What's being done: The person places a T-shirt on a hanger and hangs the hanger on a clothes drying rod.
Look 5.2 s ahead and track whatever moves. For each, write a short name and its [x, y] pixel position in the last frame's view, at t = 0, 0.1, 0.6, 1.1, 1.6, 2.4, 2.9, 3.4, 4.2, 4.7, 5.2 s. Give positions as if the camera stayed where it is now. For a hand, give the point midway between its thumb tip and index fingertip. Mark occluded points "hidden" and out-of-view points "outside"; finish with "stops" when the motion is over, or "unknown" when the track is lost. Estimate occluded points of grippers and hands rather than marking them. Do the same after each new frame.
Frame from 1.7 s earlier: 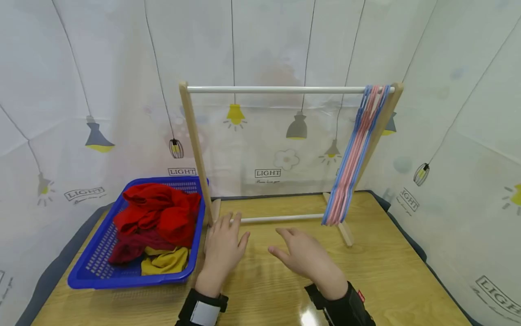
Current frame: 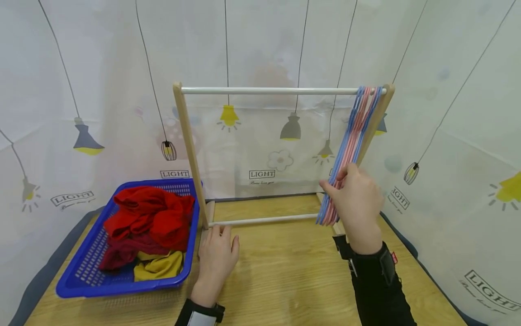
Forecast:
blue wire hanger: [340, 152] [340, 152] [345, 154] [343, 155] [340, 151] [335, 157] [313, 183] [290, 209] [277, 226] [284, 223] [286, 224]
left hand: [236, 230] [237, 231] [238, 227] [238, 228] [238, 230] [237, 232] [235, 235] [229, 238] [212, 234] [153, 203] [130, 192]
right hand: [328, 182] [329, 182] [338, 185] [339, 181] [333, 175] [330, 185] [318, 225] [301, 249] [287, 256] [294, 254] [297, 255]

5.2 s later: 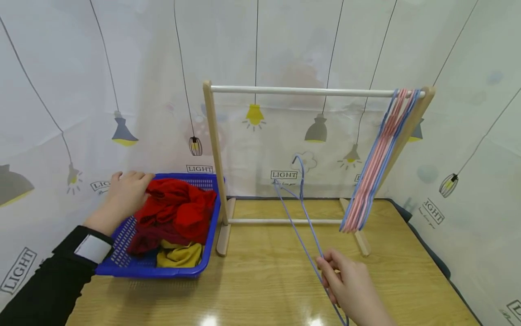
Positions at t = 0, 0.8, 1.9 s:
blue wire hanger: [305, 226] [306, 229] [321, 233]
bright red T-shirt: [177, 207] [177, 210] [199, 200]
left hand: [158, 184] [171, 197] [200, 161]
right hand: [315, 260] [316, 263] [330, 267]

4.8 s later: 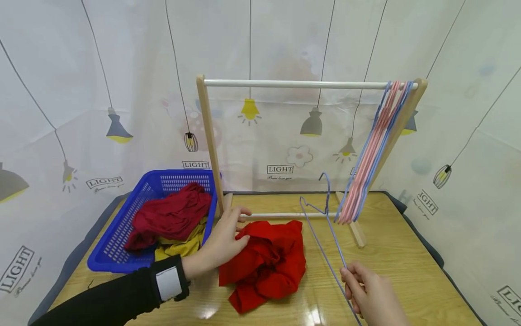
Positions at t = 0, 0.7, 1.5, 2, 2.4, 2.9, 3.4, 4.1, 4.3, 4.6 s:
blue wire hanger: [329, 235] [331, 236] [333, 236] [338, 235] [343, 233] [334, 240] [331, 240] [338, 244] [336, 244] [341, 243]
bright red T-shirt: [265, 262] [269, 259] [268, 262] [263, 258] [256, 248] [255, 258] stops
left hand: [253, 223] [266, 240] [262, 259] [250, 210] [250, 214] [239, 230] [236, 228] [231, 230] stops
right hand: [337, 271] [339, 270] [342, 273] [348, 274] [355, 274] [358, 279] [366, 280] [393, 286] [395, 286] [402, 287]

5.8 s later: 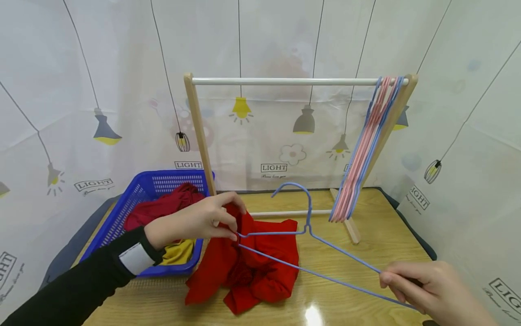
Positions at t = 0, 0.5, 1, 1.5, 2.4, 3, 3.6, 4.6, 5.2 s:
blue wire hanger: [307, 245] [311, 247] [280, 255] [286, 250] [295, 242] [295, 241] [298, 239] [294, 232] [276, 215]
bright red T-shirt: [246, 261] [245, 263] [245, 270] [245, 269] [239, 268] [239, 262] [241, 265] [239, 262] [235, 259]
left hand: [237, 234] [241, 241] [252, 247] [263, 240] [220, 240] [227, 215] [248, 223] [236, 222] [220, 213]
right hand: [383, 278] [386, 274] [352, 273] [351, 267] [350, 265] [351, 262] [355, 261] [342, 254] [350, 232]

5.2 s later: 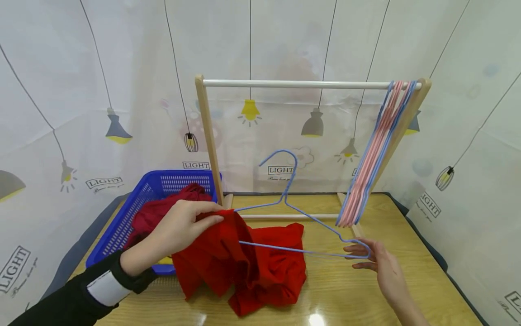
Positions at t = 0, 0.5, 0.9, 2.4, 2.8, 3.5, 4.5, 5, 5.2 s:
blue wire hanger: [282, 217] [272, 204] [266, 202] [236, 202] [230, 203] [233, 220] [215, 210] [225, 205] [228, 203]
bright red T-shirt: [242, 261] [236, 256] [231, 255] [235, 259] [234, 259] [237, 267] [239, 263] stops
left hand: [227, 214] [218, 207] [214, 208] [191, 211] [193, 209] [205, 220] [187, 216] [200, 214] [202, 215]
right hand: [358, 237] [284, 269] [258, 261] [292, 241] [291, 239] [282, 245] [312, 239] [297, 235] [292, 239]

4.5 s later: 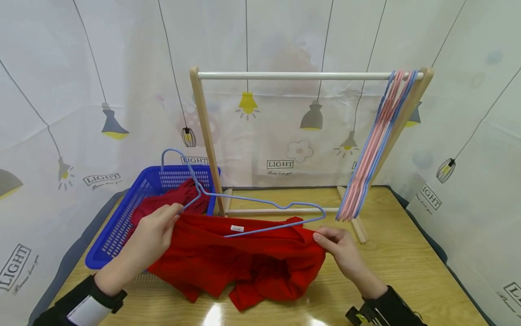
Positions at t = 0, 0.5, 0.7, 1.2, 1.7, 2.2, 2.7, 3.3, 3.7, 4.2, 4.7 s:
blue wire hanger: [214, 206] [224, 201] [226, 199] [230, 211] [225, 211] [211, 213] [208, 215] [207, 219] [214, 223] [230, 225] [236, 225]
left hand: [185, 212] [198, 211] [200, 211] [200, 221] [194, 222] [182, 224] [178, 224] [178, 226] [182, 228] [197, 227] [203, 225]
right hand: [311, 234] [296, 231] [292, 235] [298, 234] [307, 230] [313, 230] [319, 231] [323, 232] [323, 233] [324, 227] [315, 227]

